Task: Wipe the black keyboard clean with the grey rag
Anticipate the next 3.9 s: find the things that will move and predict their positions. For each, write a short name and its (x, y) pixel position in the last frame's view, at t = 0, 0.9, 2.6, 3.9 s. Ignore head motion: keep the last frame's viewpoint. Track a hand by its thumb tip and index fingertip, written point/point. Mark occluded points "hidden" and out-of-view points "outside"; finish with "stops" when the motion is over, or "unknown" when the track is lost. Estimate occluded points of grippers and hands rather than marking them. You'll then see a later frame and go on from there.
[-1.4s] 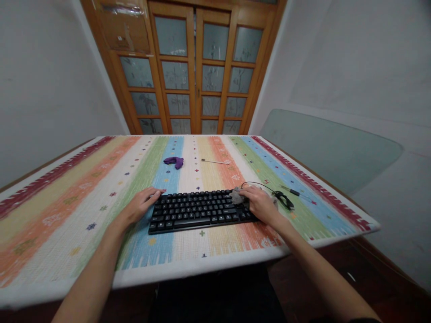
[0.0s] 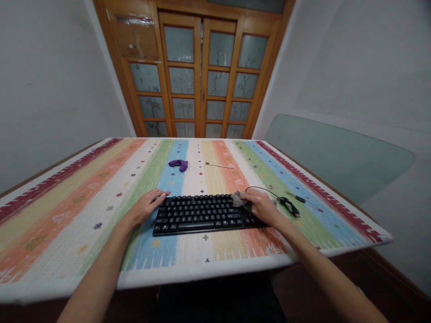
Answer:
grey rag: (238, 199) (215, 185) (177, 169) (172, 169)
left hand: (167, 195)/(171, 199) (179, 188)/(180, 182) (178, 164)/(179, 167) (180, 228)/(156, 206)
right hand: (252, 203)/(239, 203) (217, 168)/(211, 165) (248, 181)/(246, 179) (259, 224)/(266, 203)

